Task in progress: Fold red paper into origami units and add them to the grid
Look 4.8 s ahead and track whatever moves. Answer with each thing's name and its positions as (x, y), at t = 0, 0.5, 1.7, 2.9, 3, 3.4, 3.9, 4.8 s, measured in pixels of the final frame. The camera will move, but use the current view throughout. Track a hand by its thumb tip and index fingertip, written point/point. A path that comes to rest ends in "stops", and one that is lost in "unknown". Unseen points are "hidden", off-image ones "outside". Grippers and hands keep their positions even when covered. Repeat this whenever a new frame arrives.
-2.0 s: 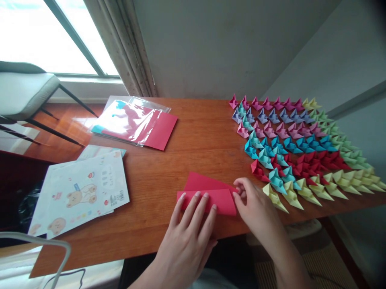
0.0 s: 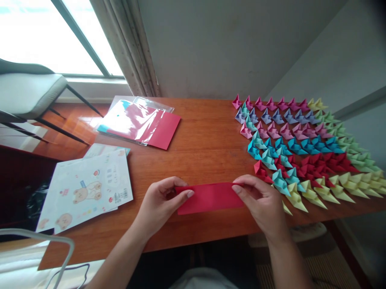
left hand: (194, 192)/(188, 193) (191, 189)/(186, 191) (191, 191)/(188, 184) stops

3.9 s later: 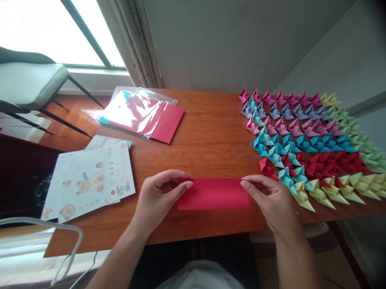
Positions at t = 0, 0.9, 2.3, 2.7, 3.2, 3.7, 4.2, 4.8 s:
red paper sheet: (213, 194) (213, 194) (213, 193) (212, 192) (206, 180) (206, 178) (206, 179) (205, 174)
left hand: (194, 184)/(189, 179) (193, 184)/(190, 179) (193, 184)/(190, 178) (191, 182)/(187, 177) (186, 170)/(185, 173) (186, 169)/(191, 166) (197, 170)/(199, 174) (204, 184)/(206, 180)
right hand: (241, 183)/(240, 182) (241, 183)/(240, 182) (241, 184)/(241, 182) (239, 182)/(239, 181) (227, 169)/(226, 172) (225, 167)/(224, 166) (215, 169)/(215, 171) (211, 177)/(208, 177)

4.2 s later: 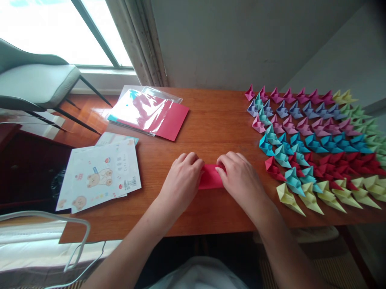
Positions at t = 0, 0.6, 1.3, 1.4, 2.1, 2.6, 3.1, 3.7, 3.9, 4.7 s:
red paper sheet: (209, 177) (209, 172) (214, 175) (213, 176) (207, 177) (207, 176) (205, 177) (226, 205) (228, 211) (225, 215)
left hand: (201, 167)/(203, 171) (208, 181)/(210, 178) (207, 181)/(209, 176) (207, 182)/(208, 177) (207, 210)/(206, 191) (207, 210)/(206, 190) (198, 196)/(205, 189) (212, 213)/(217, 215) (210, 215)/(214, 217) (219, 203)/(219, 209)
right hand: (219, 167)/(219, 169) (215, 175)/(212, 175) (224, 180)/(217, 172) (220, 178)/(214, 172) (209, 184)/(215, 170) (230, 189)/(227, 176) (226, 193)/(221, 192) (228, 204)/(229, 196) (229, 201)/(227, 185) (228, 198)/(228, 200)

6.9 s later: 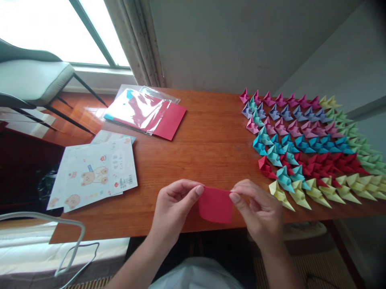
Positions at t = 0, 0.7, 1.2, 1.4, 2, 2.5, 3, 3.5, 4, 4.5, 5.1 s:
red paper sheet: (216, 205) (221, 199) (224, 192) (224, 193) (220, 209) (220, 208) (220, 214) (215, 206) (205, 183) (206, 183) (204, 186)
left hand: (205, 187)/(204, 191) (208, 194)/(207, 199) (209, 195)/(203, 211) (207, 197)/(199, 213) (207, 194)/(209, 188) (207, 193)/(210, 187) (207, 195)/(211, 193) (209, 197)/(217, 184) (187, 183)/(197, 172) (191, 183)/(198, 174) (192, 184)/(199, 173)
right hand: (232, 195)/(232, 198) (238, 188)/(238, 191) (242, 184)/(242, 186) (243, 183)/(243, 184) (238, 183)/(230, 190) (235, 186)/(228, 192) (232, 186)/(227, 193) (224, 194)/(220, 199) (226, 170)/(223, 172) (222, 174)/(223, 171) (221, 192)/(208, 185)

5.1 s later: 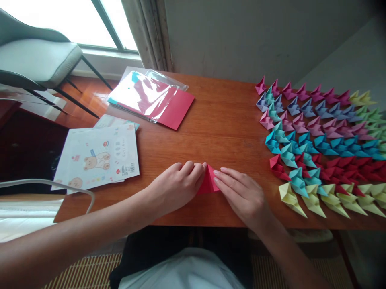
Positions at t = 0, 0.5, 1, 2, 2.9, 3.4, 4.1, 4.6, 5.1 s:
left hand: (195, 178)/(203, 167) (195, 178)/(205, 166) (195, 178)/(205, 167) (203, 193)/(208, 183) (202, 192)/(210, 178) (205, 192)/(211, 178) (210, 184)/(215, 181) (196, 178)/(204, 165) (192, 181)/(203, 171)
right hand: (226, 189)/(213, 180) (221, 193)/(210, 185) (222, 192)/(209, 186) (212, 165)/(215, 168) (238, 186)/(242, 181) (232, 185)/(235, 186) (209, 224)/(209, 210) (229, 177)/(227, 178) (229, 175)/(227, 176)

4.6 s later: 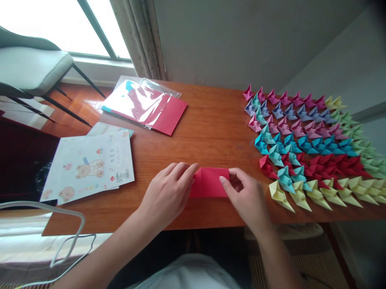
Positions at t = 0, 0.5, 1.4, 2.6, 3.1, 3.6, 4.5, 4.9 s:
left hand: (191, 181)/(199, 168) (187, 185)/(198, 174) (189, 186)/(200, 173) (196, 198)/(201, 190) stops
right hand: (222, 178)/(221, 180) (223, 177)/(221, 178) (216, 195)/(204, 187) (216, 197)/(203, 189) (215, 195)/(205, 187) (203, 170)/(206, 173) (203, 168)/(207, 171) (202, 167)/(212, 171)

